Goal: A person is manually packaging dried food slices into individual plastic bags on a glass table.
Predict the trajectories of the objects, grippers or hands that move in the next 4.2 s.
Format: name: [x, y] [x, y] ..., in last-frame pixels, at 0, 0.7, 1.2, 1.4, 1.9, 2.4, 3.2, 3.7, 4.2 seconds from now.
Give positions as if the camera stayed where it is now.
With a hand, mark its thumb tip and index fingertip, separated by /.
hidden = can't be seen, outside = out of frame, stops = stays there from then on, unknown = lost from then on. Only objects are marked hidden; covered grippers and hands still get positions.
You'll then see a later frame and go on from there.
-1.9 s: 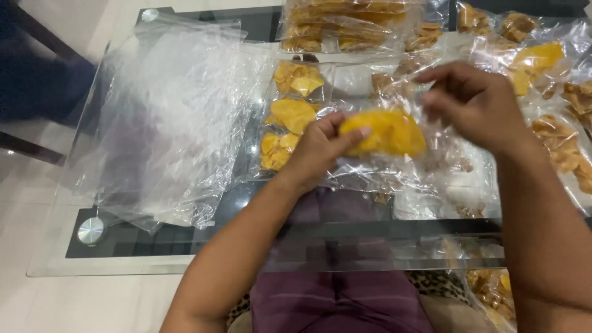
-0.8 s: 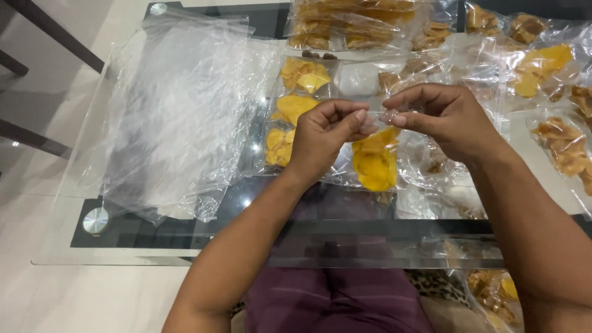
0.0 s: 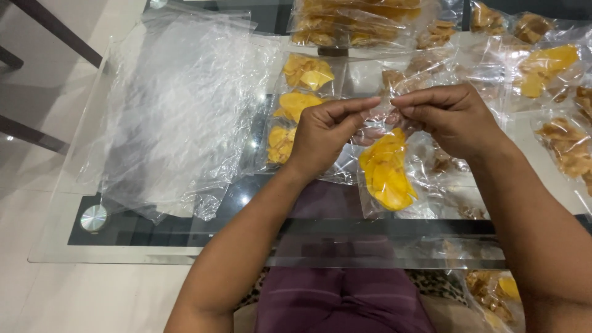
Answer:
small clear packet of yellow dried slices: [386, 168] [378, 167] [378, 167] [379, 167] [381, 167] [385, 158] [384, 157] [378, 148] [375, 101]
left hand: [366, 116]/[376, 100] [374, 122]/[375, 114] [375, 126]/[376, 112] [376, 126]/[376, 113] [376, 125]/[382, 113] [367, 119]/[376, 104] [373, 123]/[375, 114] [375, 121]/[372, 100] [366, 111]/[374, 103]
right hand: [407, 114]/[397, 101] [401, 122]/[388, 115] [395, 119]/[383, 109] [398, 118]/[387, 111] [406, 124]/[393, 111] [413, 111]/[402, 100] [414, 114]/[402, 112] [402, 115]/[400, 109] [407, 95]/[413, 97]

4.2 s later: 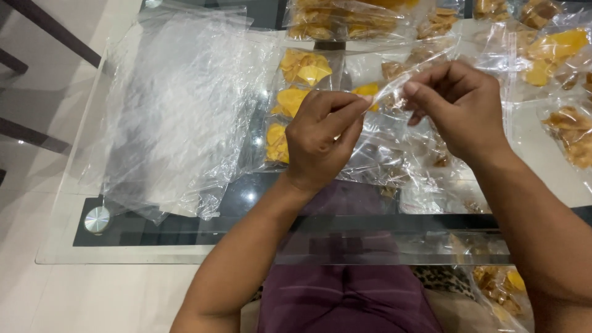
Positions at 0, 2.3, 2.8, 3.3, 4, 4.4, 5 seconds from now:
small clear packet of yellow dried slices: [370, 95] [508, 97] [380, 131] [327, 141] [316, 150] [312, 149] [318, 150]
large clear zip bag holding yellow packets: [375, 125] [387, 124] [379, 122] [360, 127] [357, 130] [362, 134] [369, 137]
left hand: [361, 106]/[368, 98] [376, 114]/[380, 99] [342, 93]/[334, 65] [398, 150]/[386, 103] [391, 150]/[388, 112] [388, 149]/[388, 111] [360, 136]/[369, 115]
right hand: [403, 88]/[410, 90] [548, 71]/[540, 69] [420, 116]/[413, 100] [396, 144]/[390, 153] [387, 161]/[383, 168] [382, 147]/[384, 152] [473, 96]/[451, 90]

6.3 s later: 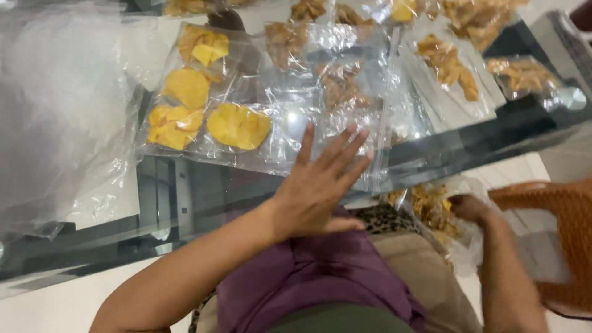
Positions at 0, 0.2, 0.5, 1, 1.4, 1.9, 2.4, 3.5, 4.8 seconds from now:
small clear packet of bright yellow slices: hidden hidden hidden hidden hidden [452, 214] [411, 128] [406, 97] [406, 97]
left hand: [363, 227]/[373, 148] [345, 202]/[371, 146] [349, 206]/[373, 144] [354, 206]/[375, 142] [350, 202]/[371, 143] [357, 200]/[375, 142] [363, 210]/[355, 138] [362, 201]/[375, 142] [379, 229]/[369, 151]
right hand: [450, 209]/[448, 199] [447, 209]/[459, 194] [445, 210]/[465, 195] [436, 219]/[458, 213] [437, 216]/[445, 213] [445, 226]/[447, 206] [404, 167]/[428, 111] [431, 245]/[445, 229] [438, 230]/[466, 203]

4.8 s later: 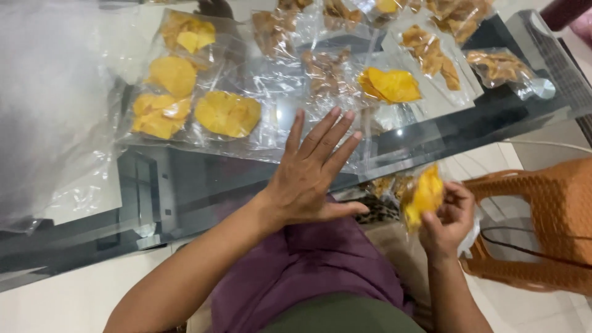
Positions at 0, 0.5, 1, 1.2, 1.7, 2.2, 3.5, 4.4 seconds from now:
small clear packet of yellow-orange pieces: [425, 196] [274, 38] [254, 52] [250, 74] [249, 97] [245, 104] [251, 105] [252, 104]
left hand: [370, 211]/[360, 133] [256, 44]/[251, 23] [223, 52]/[215, 38] [223, 51]/[218, 33] [221, 47]/[230, 45] [224, 54]/[225, 40] [217, 60]/[226, 51] [220, 62]/[226, 45]
right hand: [425, 213]/[450, 187] [294, 57]/outside [267, 11]/outside [252, 33]/[255, 23] [249, 50]/[248, 50] [252, 52]/[248, 50] [264, 61]/[254, 51] [261, 59]/[252, 48]

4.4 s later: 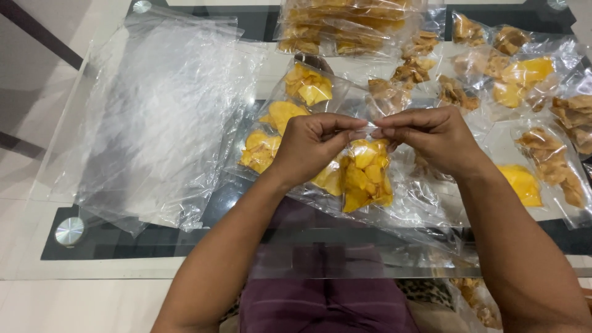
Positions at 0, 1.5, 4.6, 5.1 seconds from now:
large clear zip bag holding yellow packets: [354, 165] [354, 165] [361, 154] [349, 158]
small clear packet of yellow-orange pieces: [366, 173] [343, 87] [331, 127] [298, 146]
left hand: [352, 131]/[364, 118] [336, 111]/[340, 102] [420, 184]/[408, 125] [417, 187]/[406, 128]
right hand: [386, 132]/[380, 121] [415, 114]/[398, 130] [414, 153]/[407, 129] [383, 145]/[382, 147]

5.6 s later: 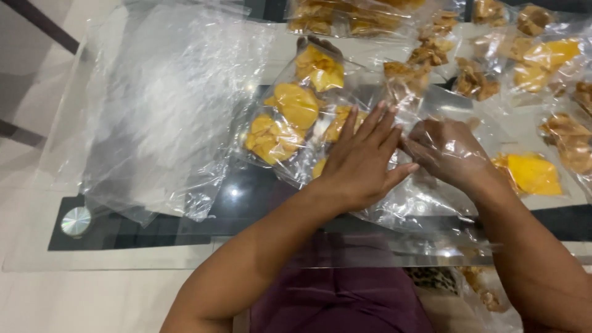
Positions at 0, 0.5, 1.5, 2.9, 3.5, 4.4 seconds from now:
large clear zip bag holding yellow packets: [365, 143] [375, 141] [377, 156] stops
small clear packet of bright yellow slices: [529, 174] [529, 174] hidden [384, 160] [385, 163] [373, 162]
small clear packet of yellow-orange pieces: [344, 125] [361, 133] [361, 133] [361, 133] [361, 133] hidden
left hand: [417, 164]/[401, 125] [415, 167]/[400, 121] [418, 164]/[406, 110] [378, 104]/[381, 89] [364, 107]/[372, 94] [369, 106]/[361, 101]
right hand: [403, 140]/[419, 156] [548, 152]/[531, 132] unknown

